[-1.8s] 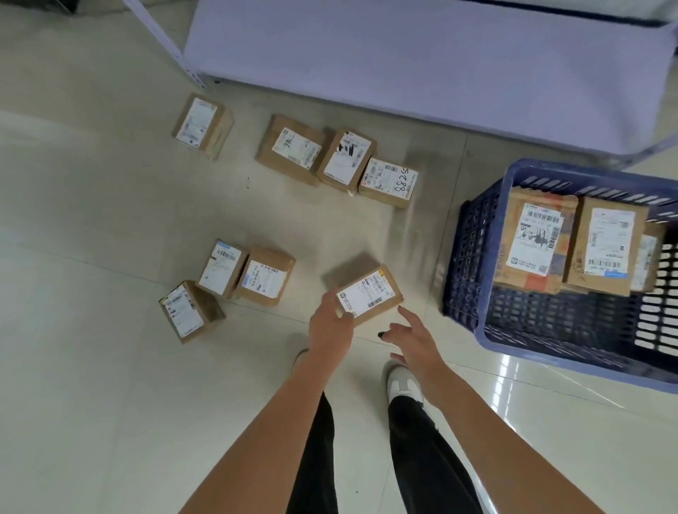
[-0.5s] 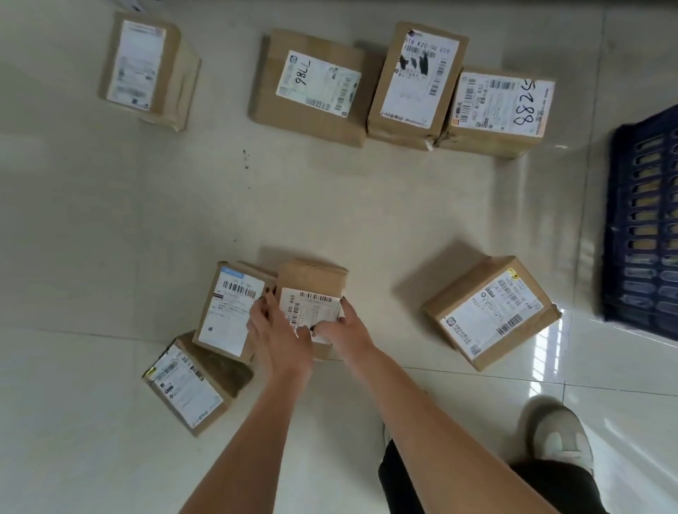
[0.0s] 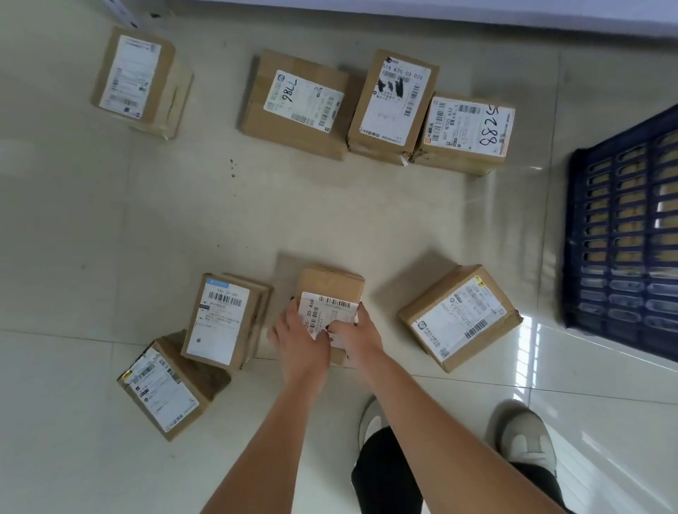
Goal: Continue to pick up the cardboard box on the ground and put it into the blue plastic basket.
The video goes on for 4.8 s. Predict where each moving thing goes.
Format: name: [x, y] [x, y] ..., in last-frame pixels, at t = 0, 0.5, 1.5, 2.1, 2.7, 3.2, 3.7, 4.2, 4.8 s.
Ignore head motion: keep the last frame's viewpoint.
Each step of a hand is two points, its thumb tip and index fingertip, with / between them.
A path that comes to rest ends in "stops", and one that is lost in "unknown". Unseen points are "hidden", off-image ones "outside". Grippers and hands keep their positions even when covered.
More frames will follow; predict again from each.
small cardboard box with white barcode label: [328, 309] [452, 276] outside outside outside outside stops
left hand: [321, 330]/[293, 299] [423, 325]/[379, 254] outside outside outside outside unknown
right hand: [329, 330]/[336, 309] [466, 312]/[470, 250] outside outside outside outside unknown

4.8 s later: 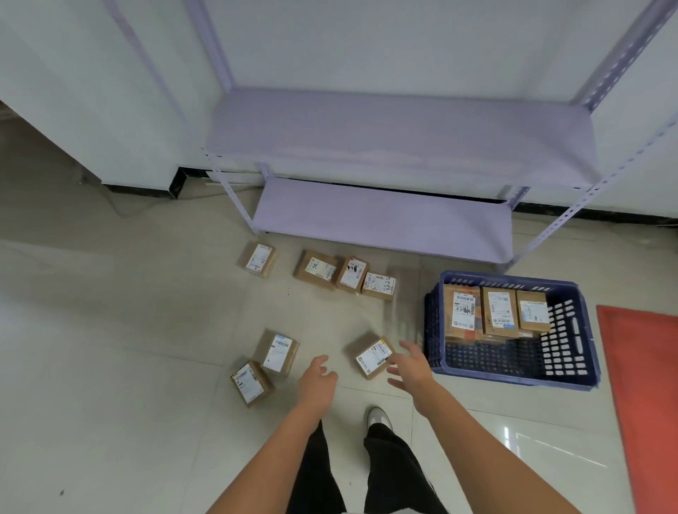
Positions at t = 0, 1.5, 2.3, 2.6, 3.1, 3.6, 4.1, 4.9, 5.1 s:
cardboard box with blue-striped label: [280, 353] [280, 353] [318, 320] [348, 320] [456, 365] [562, 392] [593, 358] [535, 354] [532, 351]
left hand: [331, 374]/[329, 357] [273, 359]/[260, 342] [309, 331]/[313, 306] [334, 319]/[341, 299] [442, 366]/[433, 329] [554, 399]/[529, 370] [576, 363]/[557, 345] [531, 362]/[516, 345] [532, 358]/[520, 343]
right hand: [393, 363]/[396, 344] [283, 364]/[302, 355] [322, 320]/[348, 310] [348, 324]/[365, 315] [476, 386]/[485, 373] [599, 420]/[596, 402] [629, 370]/[616, 360] [550, 364]/[552, 356] [540, 361]/[542, 352]

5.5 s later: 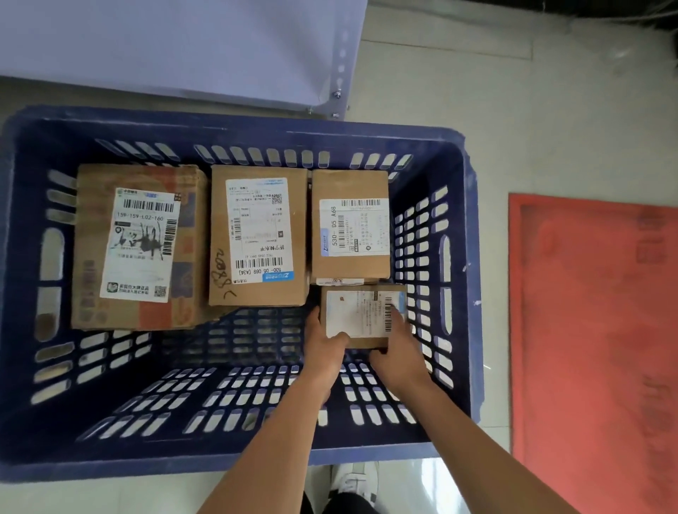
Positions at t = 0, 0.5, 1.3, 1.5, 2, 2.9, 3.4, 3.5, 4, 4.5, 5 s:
cardboard box with yellow-cornered label: outside outside outside outside outside outside outside outside outside [366, 411] [361, 342]
left hand: [344, 336]/[325, 304] [292, 351]/[282, 317] unknown
right hand: [376, 351]/[385, 303] [377, 379]/[379, 329] unknown

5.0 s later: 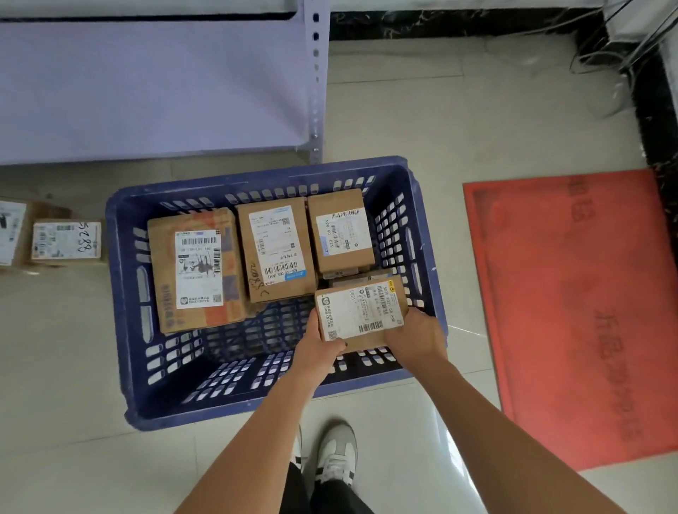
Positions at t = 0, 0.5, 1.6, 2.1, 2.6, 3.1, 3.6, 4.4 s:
cardboard box with yellow-cornered label: [361, 313] [366, 298] [375, 299] stops
cardboard box with black-scribbled label: [13, 233] [13, 233] [13, 233] [13, 233] [13, 233] [13, 233] [0, 239] outside
left hand: [340, 344]/[323, 304] [348, 329]/[334, 287] [67, 345]/[91, 312] outside outside outside outside outside
right hand: [396, 325]/[396, 322] [389, 333]/[391, 289] [197, 338]/[222, 311] outside outside outside [1, 225]/[17, 204] outside

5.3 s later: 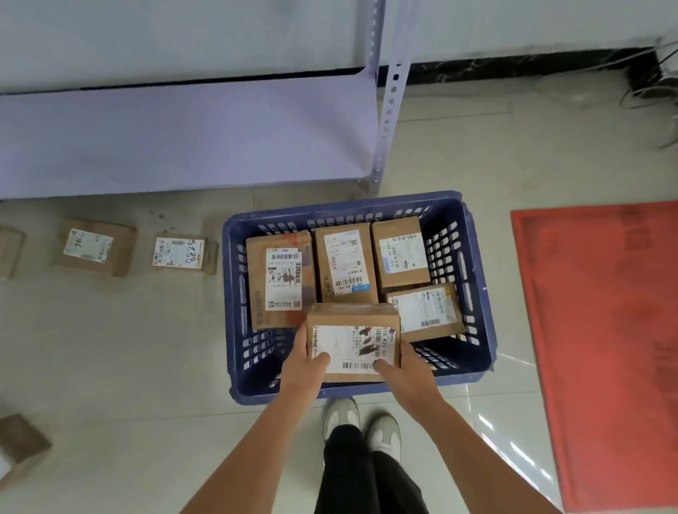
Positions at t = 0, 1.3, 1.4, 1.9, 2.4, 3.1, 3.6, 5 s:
cardboard box with black-scribbled label: [354, 343] [354, 339] [353, 339] [352, 336] [354, 333] [362, 331] stops
cardboard box marked 5288: [181, 254] [181, 254] [181, 254] [181, 254] [181, 254] [181, 254] [181, 254] [97, 258]
left hand: [324, 356]/[308, 319] [330, 338]/[315, 324] [331, 340]/[318, 326] [329, 331]/[326, 336] [331, 337]/[327, 332] [78, 362]/[118, 334] outside [69, 279]/[75, 256]
right hand: [376, 362]/[382, 341] [379, 345]/[393, 317] [377, 350]/[393, 317] [367, 356]/[367, 323] [368, 362]/[370, 330] [214, 345]/[232, 285] outside [113, 279]/[122, 257]

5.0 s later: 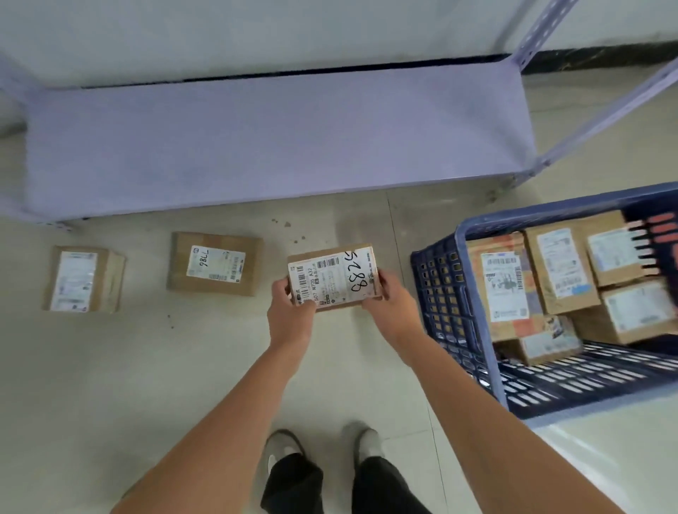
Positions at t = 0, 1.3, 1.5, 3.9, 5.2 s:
cardboard box marked 5288: [335, 279] [571, 375] [547, 372] [511, 374] [511, 374]
left hand: [309, 306]/[298, 278] [552, 394]/[519, 368] [535, 387]/[502, 365] outside unknown
right hand: [368, 302]/[363, 275] [605, 395]/[582, 359] [579, 397]/[559, 354] outside unknown

